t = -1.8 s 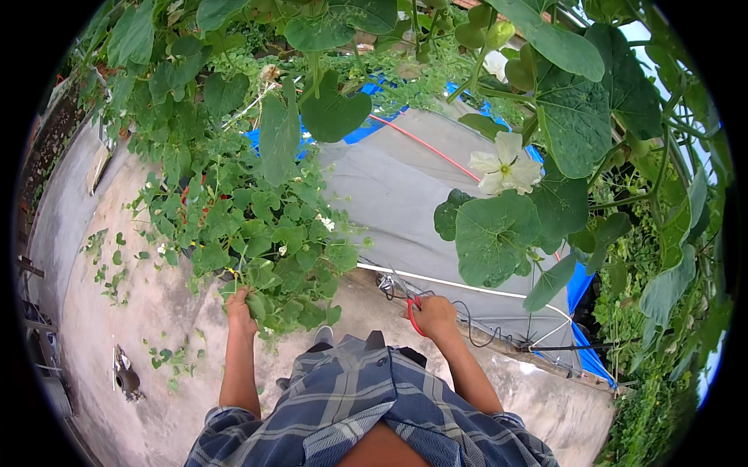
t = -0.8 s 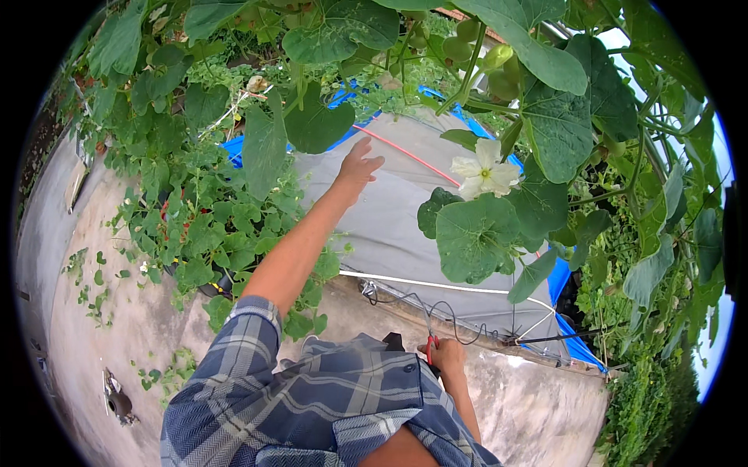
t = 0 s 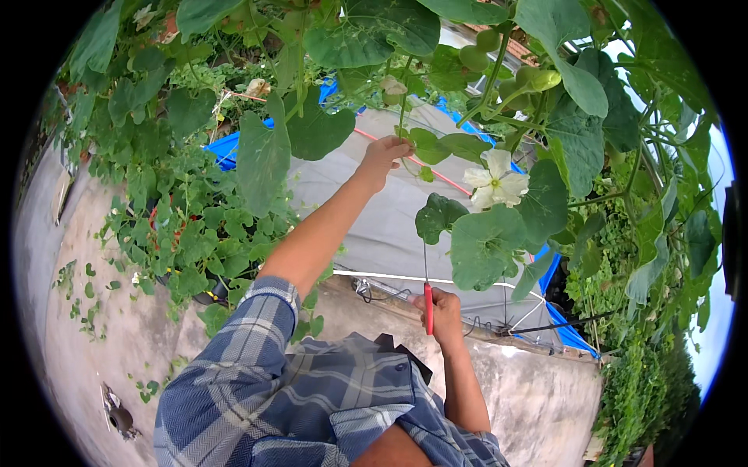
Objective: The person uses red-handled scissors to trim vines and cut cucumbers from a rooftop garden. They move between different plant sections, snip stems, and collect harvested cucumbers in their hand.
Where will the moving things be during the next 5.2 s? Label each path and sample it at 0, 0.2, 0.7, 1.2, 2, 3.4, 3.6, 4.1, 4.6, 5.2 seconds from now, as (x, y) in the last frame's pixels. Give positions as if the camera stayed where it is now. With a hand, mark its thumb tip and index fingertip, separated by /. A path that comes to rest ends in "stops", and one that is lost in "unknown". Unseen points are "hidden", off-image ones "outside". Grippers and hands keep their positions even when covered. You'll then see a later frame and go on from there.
red-handled scissors: (428, 287) (421, 252) (421, 215) (412, 181) (405, 347) (379, 397) (376, 399) (404, 396) (413, 409) (391, 394)
vine shoot with light green leaves: (421, 149) (418, 153) (415, 162) (411, 158) (358, 272) (191, 419) (191, 419) hidden hidden hidden
left hand: (408, 144)/(408, 142) (401, 151)/(403, 149) (394, 161)/(399, 160) (392, 164)/(394, 165) (342, 270)/(344, 273) (219, 376)/(212, 369) (244, 345)/(241, 336) (370, 234)/(366, 204) (404, 234)/(399, 214) (445, 62)/(435, 52)
right hand: (409, 300)/(423, 312) (403, 266)/(421, 269) (404, 230)/(424, 225) (404, 185)/(427, 191) (393, 357)/(409, 362) (370, 410)/(388, 408) (365, 411)/(382, 412) (392, 407)/(404, 408) (412, 414)/(414, 421) (388, 392)/(391, 405)

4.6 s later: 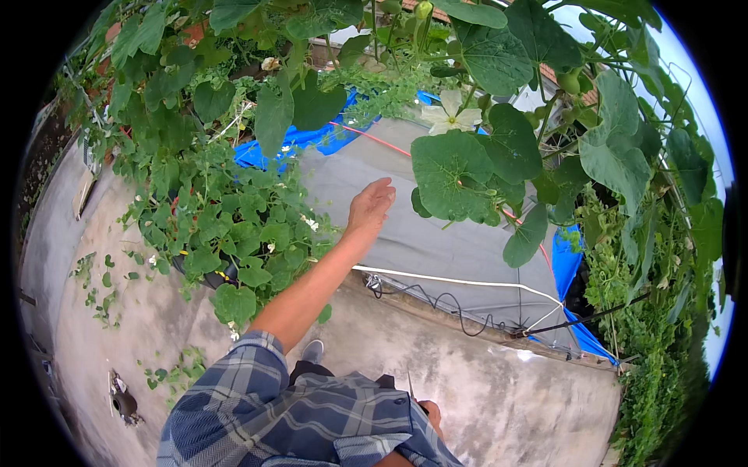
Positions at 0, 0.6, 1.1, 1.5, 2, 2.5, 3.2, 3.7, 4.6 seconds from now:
red-handled scissors: (414, 397) (391, 378) (387, 364) (388, 363) (387, 362) (384, 367) (393, 390) (432, 456) (478, 425)
left hand: (395, 194)/(392, 181) (417, 43)/(414, 40) (428, 34)/(436, 38) (423, 39)/(432, 58) (398, 40)/(413, 44) (336, 209)/(358, 216) (356, 293)/(359, 294) (438, 387)/(436, 385) (493, 344)/(492, 344)
right hand: (412, 401)/(415, 410) (388, 375)/(391, 391) (384, 369)/(388, 385) (384, 370)/(388, 386) (382, 371)/(388, 387) (380, 370)/(385, 385) (392, 394)/(395, 407) (427, 459)/outside (473, 422)/(475, 432)

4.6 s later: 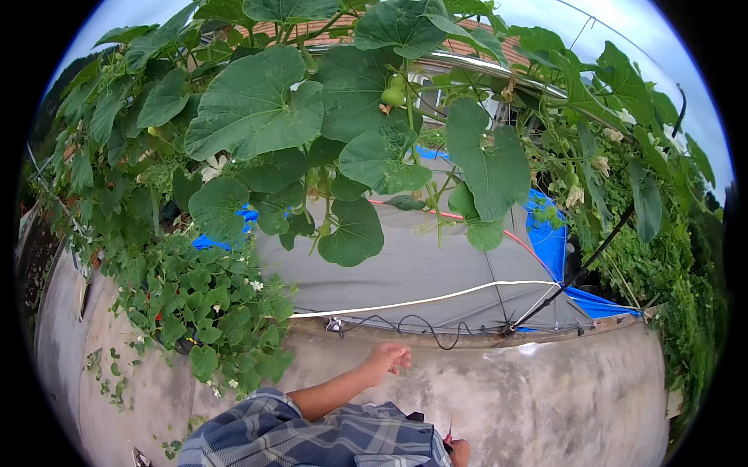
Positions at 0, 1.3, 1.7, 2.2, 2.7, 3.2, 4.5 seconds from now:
red-handled scissors: (449, 438) (583, 381) (597, 372) (622, 371) (649, 365) (642, 348) (648, 327)
left hand: (404, 349)/(409, 350) (563, 293)/(564, 294) (562, 277)/(563, 275) (610, 286)/(610, 287) (648, 303)/(647, 301) (637, 305)/(636, 305) (630, 306)/(628, 305)
right hand: (441, 436)/(449, 446) (571, 395)/(576, 399) (585, 385)/(590, 391) (612, 378)/(615, 386) (640, 374)/(643, 378) (636, 358)/(638, 362) (646, 335)/(646, 339)

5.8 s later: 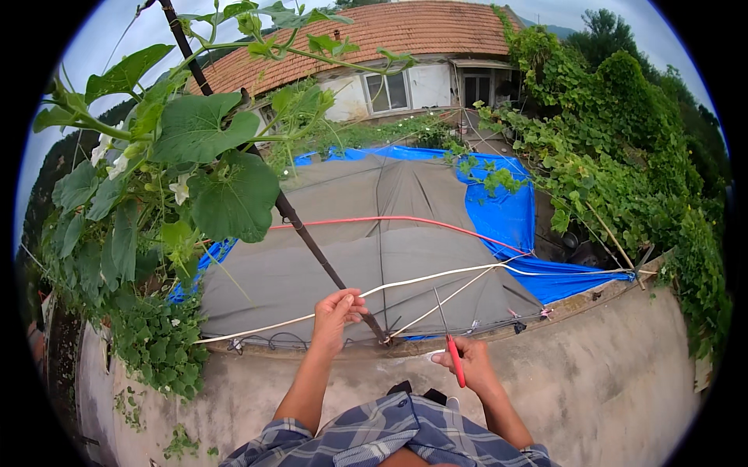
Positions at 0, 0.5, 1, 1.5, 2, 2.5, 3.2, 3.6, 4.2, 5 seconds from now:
red-handled scissors: (450, 339) (482, 326) (493, 325) (497, 323) (486, 336) (444, 367) (415, 404) (433, 394) (514, 357) (507, 352)
left hand: (352, 295)/(360, 291) (381, 213)/(373, 195) (406, 134)/(345, 102) (423, 178)/(361, 144) (417, 335)/(383, 314) (372, 380)/(342, 360) (334, 418)/(318, 400) (350, 377)/(333, 347) (397, 103)/(369, 84) (418, 53)/(419, 58)
right hand: (435, 361)/(447, 361) (471, 347)/(482, 348) (484, 345)/(495, 347) (488, 343)/(497, 344) (479, 357)/(490, 357) (436, 390)/(453, 386) (404, 426)/(422, 419) (423, 417)/(439, 411) (507, 374)/(515, 375) (505, 369)/(511, 367)

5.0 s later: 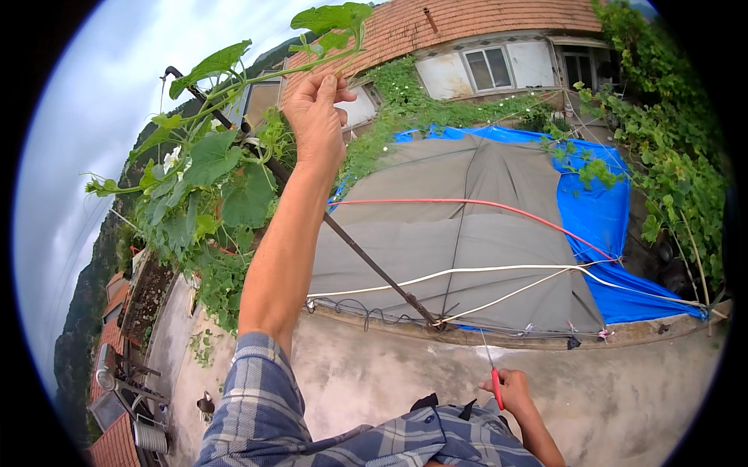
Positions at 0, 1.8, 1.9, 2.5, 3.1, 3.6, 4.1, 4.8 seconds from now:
red-handled scissors: (494, 370) (437, 371) (424, 372) (409, 372) (376, 369) (378, 365) (369, 362) (248, 345)
left hand: (332, 75)/(340, 75) (321, 378)/(317, 369) (315, 380)/(312, 371) (318, 384)/(318, 377) (320, 396)/(322, 391) (324, 396)/(326, 391) (324, 391)/(326, 385) (299, 373)/(303, 369)
right hand: (481, 387)/(494, 388) (428, 389)/(444, 385) (414, 390)/(432, 387) (401, 389)/(416, 389) (366, 387)/(383, 390) (367, 386)/(385, 386) (357, 378)/(372, 382) (249, 349)/(260, 364)

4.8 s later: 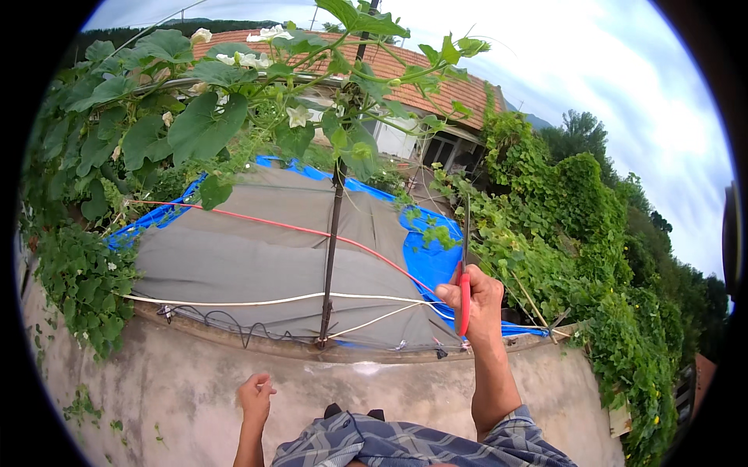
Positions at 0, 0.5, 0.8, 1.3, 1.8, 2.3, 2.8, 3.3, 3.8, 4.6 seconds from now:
red-handled scissors: (465, 272) (461, 169) (456, 149) (455, 153) (458, 142) (469, 135) (477, 140) (474, 138) (474, 137) (487, 143)
left hand: (269, 383)/(269, 377) (274, 384)/(272, 377) (276, 388)/(275, 382) (256, 262)/(255, 232) (523, 35)/(497, 23) (498, 51)/(475, 41) (487, 40)/(464, 36) (478, 46)/(455, 46) (452, 46)/(434, 39) (478, 32)/(453, 30)
right hand: (435, 289)/(458, 296) (435, 184)/(461, 206) (429, 162)/(456, 190) (429, 170)/(453, 194) (432, 162)/(459, 183) (442, 155)/(474, 178) (452, 163)/(486, 182) (451, 161)/(486, 177) (457, 163)/(488, 174) (474, 169)/(503, 177)

